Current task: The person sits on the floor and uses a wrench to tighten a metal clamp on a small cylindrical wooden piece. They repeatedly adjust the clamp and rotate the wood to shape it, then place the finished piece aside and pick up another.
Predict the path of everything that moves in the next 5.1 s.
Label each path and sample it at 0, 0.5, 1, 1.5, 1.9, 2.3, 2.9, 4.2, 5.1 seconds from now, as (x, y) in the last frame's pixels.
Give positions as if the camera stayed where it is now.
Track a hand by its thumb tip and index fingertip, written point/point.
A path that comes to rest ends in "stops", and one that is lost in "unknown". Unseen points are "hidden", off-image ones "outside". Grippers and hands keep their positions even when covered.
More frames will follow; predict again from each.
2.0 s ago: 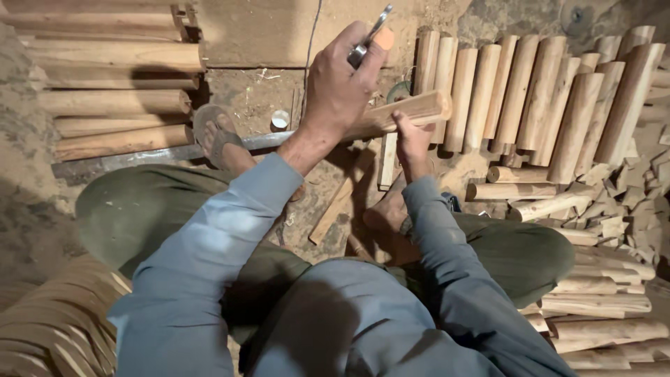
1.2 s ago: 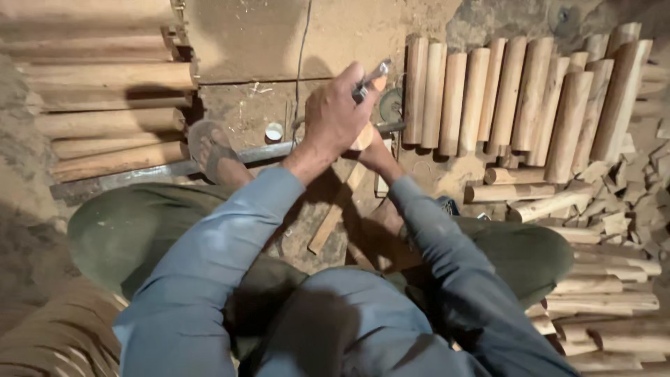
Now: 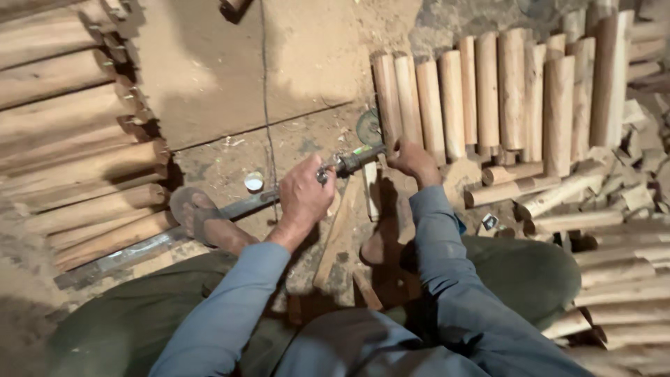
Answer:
wooden cylinder with drilled end: (332, 201) (329, 192) (330, 189) (328, 202) (328, 197) (330, 186) (326, 183) (337, 204) (337, 204)
metal wrenches: (326, 172) (321, 169) (324, 164) (321, 164) (320, 157) (318, 154) (316, 157) (311, 243) (350, 279)
thin metal clamp handle: (389, 155) (368, 105) (376, 143) (390, 177) (397, 176) (394, 135) (351, 85) (389, 132) (389, 132)
left hand: (332, 169)/(320, 170) (329, 164)/(318, 165) (328, 161)/(317, 162) (327, 163)/(316, 166) (325, 159)/(314, 160) (327, 155)/(320, 151) (324, 157)/(315, 157) (324, 227)/(324, 221) (362, 254)/(361, 235)
right hand: (388, 158)/(399, 149) (365, 84)/(372, 84) (372, 132)/(374, 138) (383, 180)/(391, 176) (409, 169)/(412, 168) (410, 131)/(405, 132) (344, 65)/(351, 63) (540, 204)/(543, 205) (492, 256)/(499, 253)

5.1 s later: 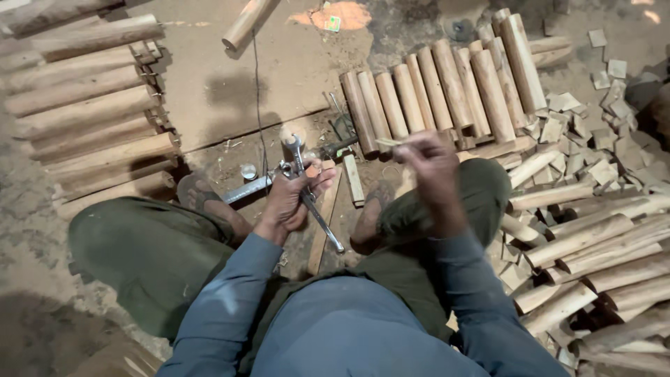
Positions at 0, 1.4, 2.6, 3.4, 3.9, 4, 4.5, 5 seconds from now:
metal wrenches: (309, 197) (305, 203) (297, 205) (306, 203) (302, 203) (301, 201) (305, 189) (284, 173)
metal bolt with nut: (389, 142) (322, 161) (324, 172) (324, 165) (320, 168) (320, 167) (305, 174) (288, 220)
left hand: (314, 167)/(315, 160) (314, 163)/(317, 171) (314, 169)/(316, 180) (310, 164)/(316, 174) (310, 160)/(316, 173) (310, 161)/(316, 173) (303, 160)/(308, 164) (295, 163)/(301, 165)
right hand: (408, 149)/(412, 145) (328, 158)/(327, 147) (330, 171)/(331, 168) (326, 167)/(327, 162) (325, 163)/(331, 168) (324, 165)/(332, 168) (313, 176)/(312, 177) (299, 215)/(296, 205)

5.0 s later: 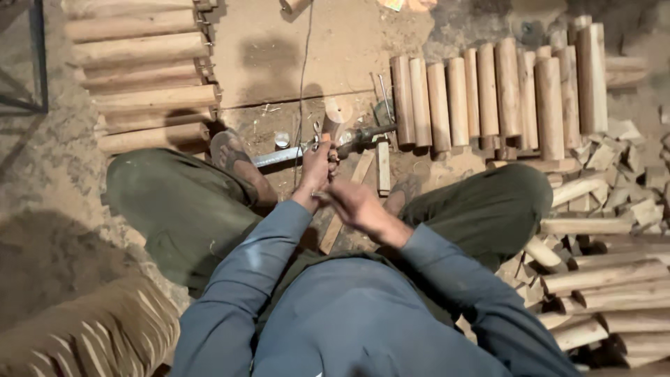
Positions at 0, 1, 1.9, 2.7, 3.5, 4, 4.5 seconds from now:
metal wrenches: (317, 147) (340, 166) (338, 162) (339, 163) (316, 149) (331, 163) (345, 176)
metal bolt with nut: (318, 195) (357, 153) (356, 153) (355, 151) (331, 177) (342, 157) (355, 145)
right hand: (330, 192)/(329, 181) (356, 157)/(363, 152) (354, 154)/(365, 157) (353, 153)/(357, 154) (340, 176)/(338, 182) (352, 159)/(352, 168) (363, 148)/(360, 159)

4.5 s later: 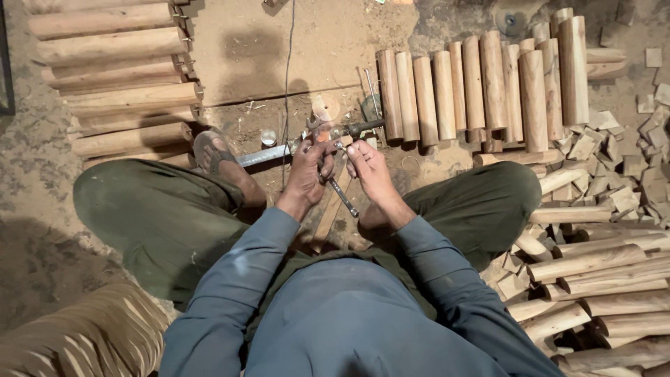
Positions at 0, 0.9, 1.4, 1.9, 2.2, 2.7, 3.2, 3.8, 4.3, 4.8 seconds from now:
metal wrenches: (331, 178) (327, 170) (328, 179) (326, 183) (305, 194) (294, 191) (288, 187) (294, 190) stops
metal bolt with nut: (340, 146) (340, 150) (340, 156) (339, 162) (324, 169) (280, 142) (264, 142) (258, 139) (259, 144) (262, 142)
left hand: (327, 141)/(327, 136) (340, 146)/(335, 145) (336, 151)/(330, 153) (335, 159)/(329, 161) (316, 172)/(312, 170) (309, 188)/(308, 189) (296, 175)/(299, 183) (304, 178)/(305, 184) (302, 176)/(303, 182) (307, 182)/(302, 181)
right hand: (349, 149)/(346, 160) (349, 152)/(345, 166) (341, 165)/(345, 153) (339, 167)/(343, 163) (326, 173)/(321, 165) (282, 142)/(282, 137) (269, 143)/(265, 139) (264, 147)/(263, 141) stops

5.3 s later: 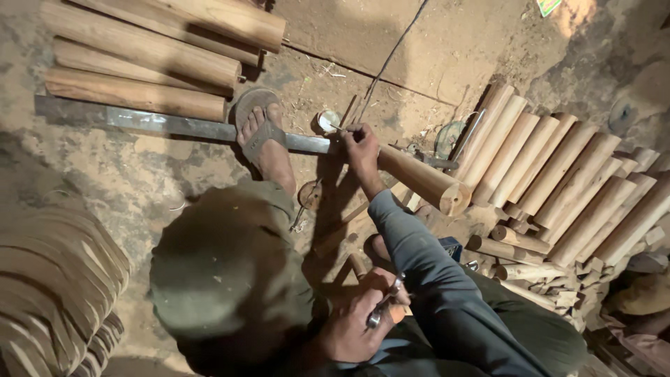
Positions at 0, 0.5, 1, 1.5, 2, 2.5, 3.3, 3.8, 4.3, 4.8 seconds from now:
wooden cylinder with drilled end: (423, 179) (423, 179) (423, 179) (431, 175) (427, 191) (434, 181) (435, 181) (442, 163) (443, 153) (438, 154)
metal wrenches: (384, 303) (367, 299) (446, 221) (431, 166) (451, 192) (446, 185) (452, 179) (458, 158) (460, 148) (455, 149)
metal bolt with nut: (338, 129) (356, 156) (514, 262) (516, 261) (492, 246) (485, 219) (489, 214) (487, 195) (487, 185) (485, 190)
flat wooden plank: (354, 215) (354, 215) (354, 215) (354, 215) (354, 215) (354, 215) (393, 260) (551, 264) (577, 250) (503, 224)
left hand: (393, 308)/(396, 295) (392, 317)/(395, 306) (454, 245)/(462, 229) (439, 189)/(441, 174) (457, 209)/(469, 196) (453, 201)/(462, 197) (461, 200)/(463, 195) (463, 181)/(468, 175) (465, 175)/(468, 167) (467, 174)/(462, 166)
right hand: (345, 133)/(350, 131) (361, 161)/(363, 156) (494, 234)/(503, 231) (493, 228)/(502, 226) (483, 233)/(487, 226) (434, 203)/(431, 199) (420, 277)/(419, 253) (490, 344)/(539, 324) (485, 313)/(546, 313) (460, 293)/(509, 274)

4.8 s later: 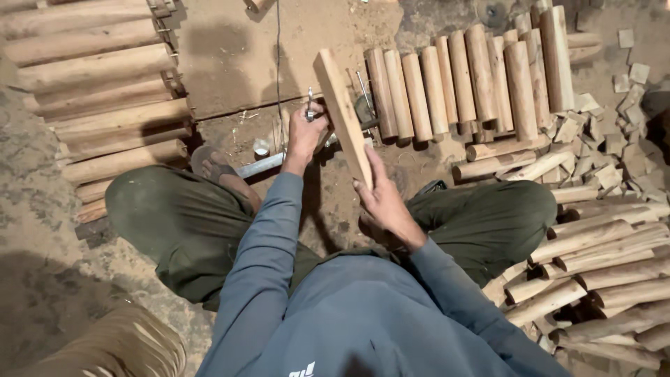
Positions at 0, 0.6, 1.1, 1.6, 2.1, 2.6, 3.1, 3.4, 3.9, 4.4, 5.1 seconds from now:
wooden cylinder with drilled end: (323, 124) (317, 125) (311, 114) (315, 119) (319, 122) (315, 125) (317, 125) (317, 125) (318, 123) (315, 129) (312, 124)
metal wrenches: (310, 108) (310, 156) (307, 151) (308, 155) stops
flat wooden plank: (344, 118) (390, 93) (348, 74) (351, 97) (356, 87) (342, 98) (388, 119) (346, 121) (398, 100) (338, 123) (361, 85)
left hand: (332, 116)/(327, 114) (304, 122)/(307, 116) (300, 123)/(304, 120) stops
right hand: (358, 181)/(373, 143) (389, 168)/(422, 124) (362, 166)/(383, 132) (362, 177)/(382, 138) (361, 171)/(383, 136) (350, 177)/(368, 147) (357, 167)/(359, 161) (344, 165)/(344, 159) (365, 171)/(374, 165) (351, 169)/(361, 155) (357, 173)/(364, 162)

